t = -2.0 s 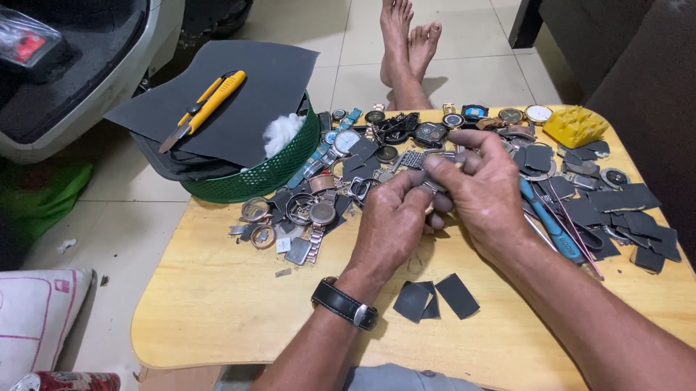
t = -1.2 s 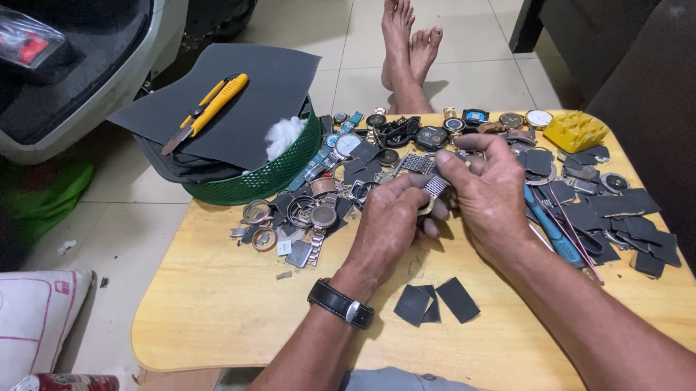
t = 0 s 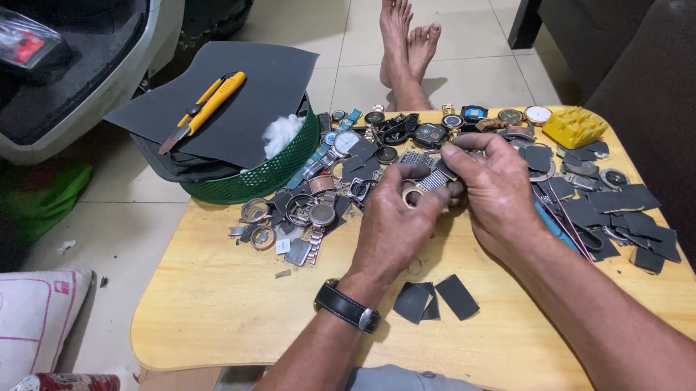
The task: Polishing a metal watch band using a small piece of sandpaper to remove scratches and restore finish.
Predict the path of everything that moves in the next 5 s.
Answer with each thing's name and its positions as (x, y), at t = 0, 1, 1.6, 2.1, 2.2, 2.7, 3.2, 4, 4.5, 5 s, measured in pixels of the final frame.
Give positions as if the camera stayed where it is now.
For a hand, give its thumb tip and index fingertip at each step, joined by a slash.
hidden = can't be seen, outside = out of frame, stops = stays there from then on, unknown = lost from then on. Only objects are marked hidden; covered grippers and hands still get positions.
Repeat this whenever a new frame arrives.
small dark sandpaper piece: (447, 169) (453, 166) (444, 171) (430, 182) (438, 172) (430, 182) (444, 167) (432, 181) (450, 165) (445, 168)
left hand: (438, 197)/(428, 173) (442, 192)/(432, 201) (414, 192)/(430, 186) (417, 193)/(428, 174) (422, 196)/(436, 188) (415, 190)/(434, 190) (433, 196)/(443, 194) (413, 182)/(428, 185) (432, 194)/(432, 176) (415, 181)/(428, 202)
right hand: (449, 146)/(462, 138) (454, 142)/(470, 142) (442, 147)/(451, 142) (428, 163)/(441, 145) (443, 157)/(456, 145) (425, 165)/(442, 141) (446, 152)/(459, 141) (428, 165)/(440, 137) (458, 147)/(465, 142) (447, 152)/(460, 143)

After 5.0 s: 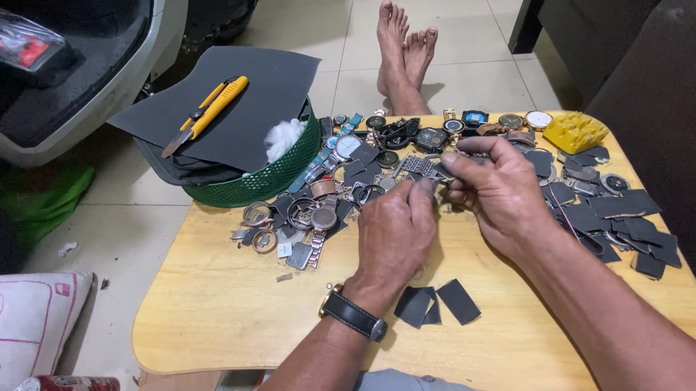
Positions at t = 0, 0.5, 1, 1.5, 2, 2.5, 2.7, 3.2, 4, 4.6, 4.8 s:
metal watch with silver link band: (434, 189) (425, 189) (427, 192) (424, 192) (428, 190) (419, 190) (427, 195) (422, 189) (424, 191) (421, 189) (430, 191)
small dark sandpaper piece: (447, 171) (429, 184) (441, 174) (434, 182) (440, 177) (430, 182) (437, 179) (446, 171) (452, 166) (449, 167) (456, 161)
left hand: (417, 182)/(430, 204) (420, 194)/(439, 205) (424, 197)/(433, 183) (429, 195)/(440, 188) (436, 192)/(446, 187) (424, 191)/(435, 185) (425, 196)/(435, 190) (421, 193)/(432, 186) (427, 191)/(435, 188) (421, 189)/(431, 186) (431, 195)/(442, 190)
right hand: (449, 154)/(462, 145) (426, 170)/(443, 152) (445, 156)/(454, 146) (427, 162)/(435, 150) (442, 154)/(461, 148) (424, 168)/(442, 163) (437, 161)/(450, 152) (431, 172)/(436, 152) (437, 169)/(451, 140) (429, 170)/(449, 141) (433, 164)/(452, 142)

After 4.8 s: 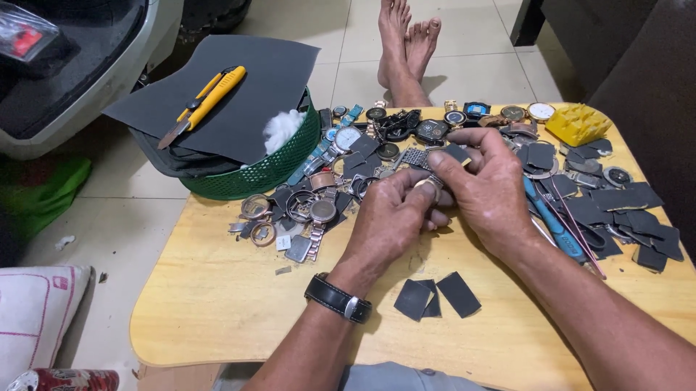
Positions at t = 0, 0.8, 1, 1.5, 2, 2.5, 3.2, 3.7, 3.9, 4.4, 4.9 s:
metal watch with silver link band: (428, 185) (428, 184) (421, 184) (426, 185) (420, 180) (420, 186) (423, 182) (431, 184) (422, 184) (434, 186) (413, 190)
small dark sandpaper piece: (455, 154) (445, 153) (434, 174) (437, 168) (434, 174) (431, 174) (437, 168) (443, 168) (435, 181) (446, 169) (435, 184)
left hand: (429, 189)/(440, 184) (423, 186)/(433, 178) (420, 185)/(431, 175) (422, 187)/(432, 180) (414, 183)/(421, 173) (412, 180)/(422, 169) (425, 192)/(424, 166) (427, 194)/(430, 175) (422, 192)/(425, 175) (430, 196)/(433, 181) (432, 194)/(438, 183)
right hand: (431, 158)/(450, 135) (438, 151)/(450, 134) (437, 154)/(448, 146) (441, 154)/(444, 143) (430, 163)/(441, 140) (431, 163)/(431, 147) (436, 158)/(450, 140) (452, 154)/(459, 139) (439, 163)/(450, 140) (448, 152)/(465, 135) (428, 166)/(433, 150)

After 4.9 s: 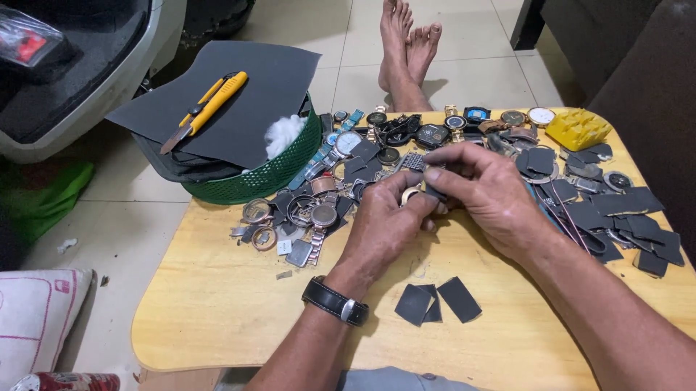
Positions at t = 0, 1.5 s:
right hand: (428, 170)/(432, 154) (429, 167)/(446, 144)

